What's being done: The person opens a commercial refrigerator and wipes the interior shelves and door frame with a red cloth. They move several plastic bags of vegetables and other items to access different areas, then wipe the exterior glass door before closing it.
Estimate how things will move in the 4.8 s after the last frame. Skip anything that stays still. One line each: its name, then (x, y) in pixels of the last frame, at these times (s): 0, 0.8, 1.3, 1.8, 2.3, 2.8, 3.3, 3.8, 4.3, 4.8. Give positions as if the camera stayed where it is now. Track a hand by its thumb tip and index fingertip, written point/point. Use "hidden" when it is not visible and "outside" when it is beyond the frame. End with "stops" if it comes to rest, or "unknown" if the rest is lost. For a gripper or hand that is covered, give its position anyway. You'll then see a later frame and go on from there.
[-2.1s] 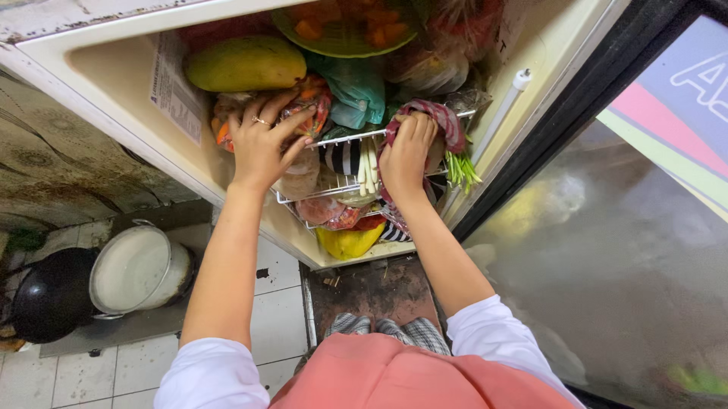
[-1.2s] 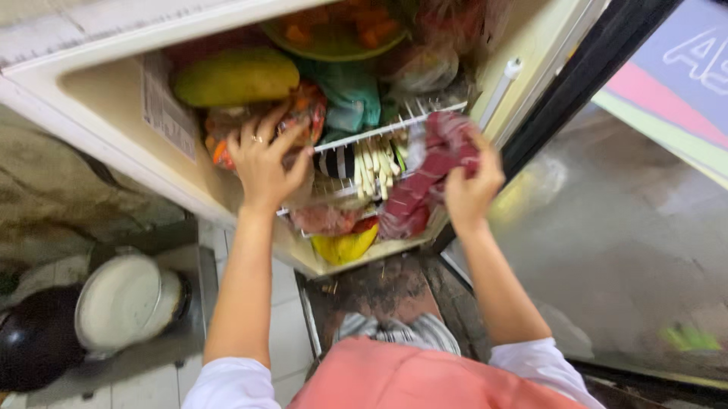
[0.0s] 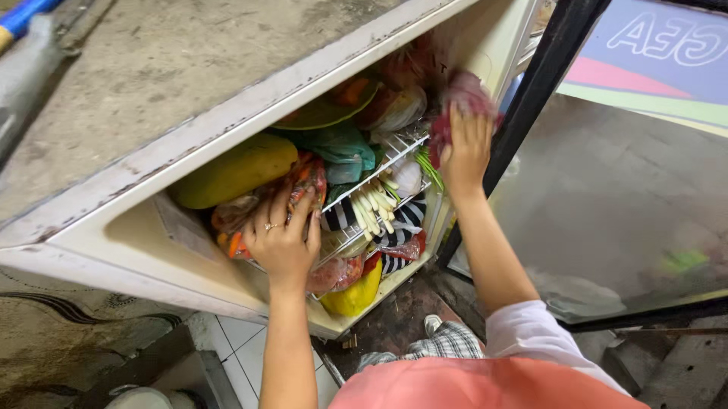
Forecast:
red checked cloth: (461, 108) (462, 165) (462, 141) (467, 117) (443, 156) (435, 172) (431, 171) (440, 172) (461, 162) (464, 149)
left hand: (315, 211)/(311, 190) (322, 202)/(318, 186) (324, 202)/(320, 185) (319, 205)/(314, 186) (305, 227)/(294, 207) (298, 234)/(287, 213) (298, 231)/(287, 209) (303, 226)/(292, 204) (318, 214)/(310, 191) (325, 207)/(320, 191)
right hand: (453, 143)/(455, 109) (454, 187)/(452, 167) (464, 149)/(461, 129) (462, 122)/(461, 100) (445, 128)/(447, 124) (427, 155)/(430, 152) (435, 164)/(438, 162) (441, 137)/(446, 136) (471, 169)/(464, 140) (470, 151)/(482, 129)

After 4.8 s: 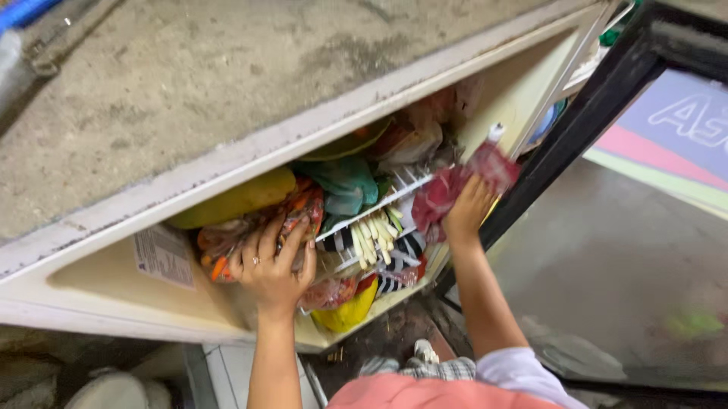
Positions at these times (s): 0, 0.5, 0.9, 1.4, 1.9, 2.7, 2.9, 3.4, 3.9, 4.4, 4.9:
red checked cloth: (461, 184) (467, 151) (482, 115) (456, 152) (441, 187) (471, 164) (453, 187) (437, 261) (462, 188) (453, 214) (456, 222)
left hand: (307, 236)/(304, 220) (308, 236)/(305, 218) (312, 236)/(307, 216) (305, 230)/(299, 211) (314, 205)/(310, 190) (320, 222)/(316, 206) (325, 222)/(318, 205) (426, 240)/(436, 222) (415, 216)/(426, 197) (408, 220)/(423, 200) (411, 222)/(425, 198)
right hand: (466, 187)/(480, 167) (494, 96)/(494, 97) (486, 113)/(490, 86) (453, 164)/(475, 137) (455, 205)/(462, 177) (461, 186)/(463, 163) (452, 206)/(452, 183) (456, 253)/(452, 234) (462, 192)/(461, 176) (445, 213)/(443, 199) (445, 228)/(439, 207)

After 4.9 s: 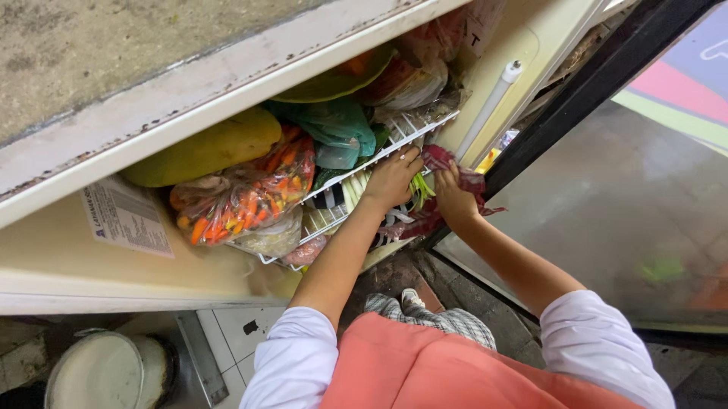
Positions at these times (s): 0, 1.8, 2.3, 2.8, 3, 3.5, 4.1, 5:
red checked cloth: (453, 184) (436, 214) (439, 210) (436, 203) (434, 193) (440, 166) (445, 176) (442, 186)
large black-and-white striped bag: (394, 210) (394, 210) (393, 198) stops
right hand: (441, 191)/(435, 168) (437, 230)/(431, 218) (449, 174)/(451, 160) (443, 191)/(444, 182) (434, 193)/(439, 178) (429, 174)/(431, 163) (430, 188)/(443, 172) (426, 191)/(437, 178)

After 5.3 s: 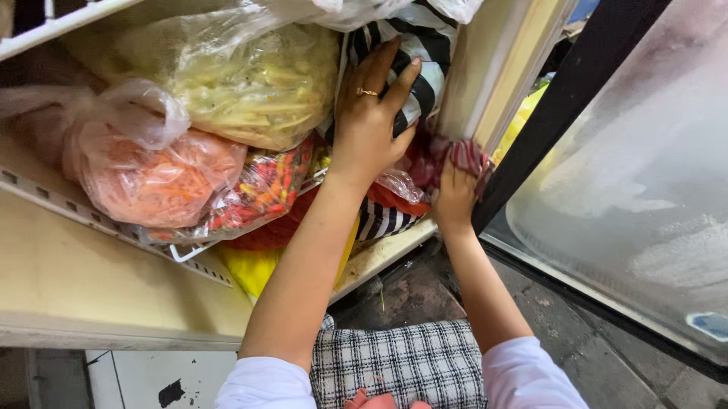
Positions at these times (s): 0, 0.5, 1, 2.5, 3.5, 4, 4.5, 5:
red checked cloth: (455, 161) (478, 85) (451, 182) (475, 127) (464, 279) (444, 264) (412, 254) (412, 239)
large black-and-white striped bag: (404, 62) (406, 72) (398, 69) (410, 82) (380, 129) stops
small black-and-white striped bag: (384, 220) (384, 220) (384, 220) (384, 220) (384, 220) (400, 200) (399, 193) (400, 199)
left hand: (412, 121)/(418, 63) (409, 124)/(415, 69) (409, 122)/(413, 67) (418, 119)/(424, 67) (448, 227)/(461, 215) (420, 220)/(426, 183) (423, 213)/(430, 190) (419, 217)/(437, 201)
right hand: (444, 178)/(452, 145) (490, 95)/(495, 52) (450, 184)/(447, 164) (458, 152)/(468, 108) (482, 262)/(479, 255) (461, 258)/(458, 239) (428, 255)/(414, 237) (414, 256)/(412, 230)

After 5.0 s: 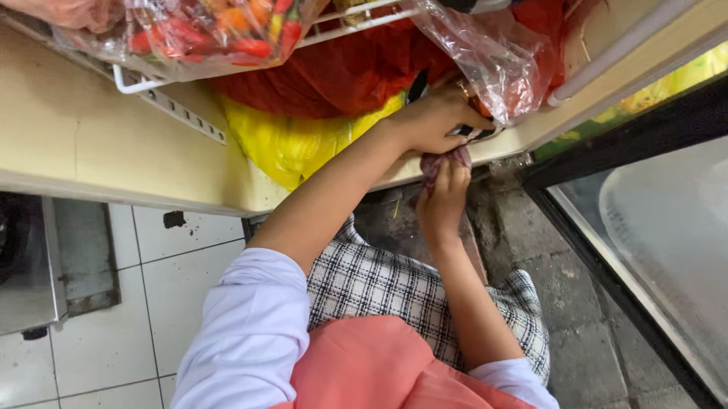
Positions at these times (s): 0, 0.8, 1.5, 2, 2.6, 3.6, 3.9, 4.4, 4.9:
red checked cloth: (441, 166) (382, 173) (350, 208) (367, 191) (358, 200) (401, 190) (404, 186) (404, 189) (366, 204)
yellow plastic bag: (296, 141) (315, 138) (319, 139) (329, 139) (333, 139) (323, 138) (322, 136) (317, 141) (317, 150)
small black-and-white striped bag: (449, 110) (407, 125) stops
left hand: (462, 142)/(495, 130) (343, 195)/(339, 164) (316, 177)/(294, 148) (299, 173)/(267, 151) (296, 175)/(270, 156) (297, 110)/(245, 83) (273, 96)/(203, 77) (221, 90)/(204, 69) (226, 102)/(209, 74)
right hand: (435, 186)/(447, 154) (382, 195)/(373, 167) (375, 211)/(353, 199) (378, 199)/(362, 178) (377, 200)/(357, 186) (418, 187)/(405, 159) (416, 184)/(406, 156) (420, 176)/(409, 149) (370, 195)/(356, 172)

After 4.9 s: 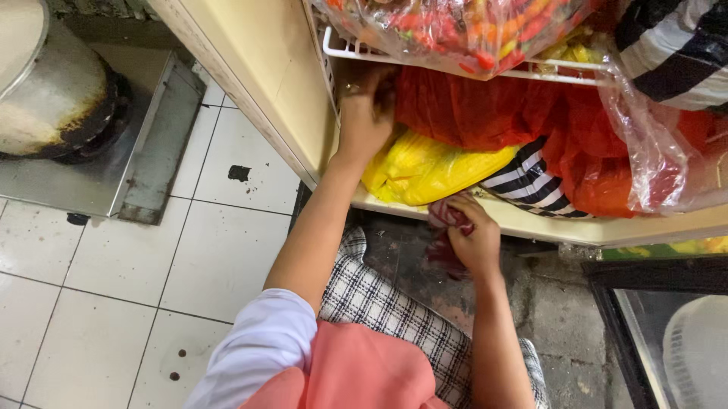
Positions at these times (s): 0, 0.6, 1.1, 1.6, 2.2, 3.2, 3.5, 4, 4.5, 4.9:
red checked cloth: (448, 233) (458, 234) (476, 242) (460, 220) (466, 231) (465, 227) (466, 224) (464, 231) (480, 234) (459, 228)
yellow plastic bag: (427, 167) (423, 165) (420, 159) (421, 163) (427, 167) (421, 206) (421, 206) (421, 206) (395, 160) (410, 148)
clear bag of red and mixed chilies: (455, 31) (455, 31) (455, 31) (455, 31) (455, 31) outside outside outside (450, 12) (450, 12)
left hand: (388, 95)/(390, 68) (398, 115)/(390, 83) (399, 98)/(393, 77) (393, 103)/(388, 86) (396, 99)/(391, 84) (482, 67)/outside (461, 37)/(451, 5) (458, 13)/outside (415, 189)/(423, 159) (419, 189)/(429, 159)
right hand: (455, 226)/(452, 201) (472, 230)/(472, 203) (498, 232)/(502, 205) (468, 217)/(477, 186) (486, 220)/(481, 192) (475, 219)/(476, 192) (477, 220)/(478, 194) (476, 220)/(475, 195) (494, 224)/(496, 199) (471, 233)/(463, 204)

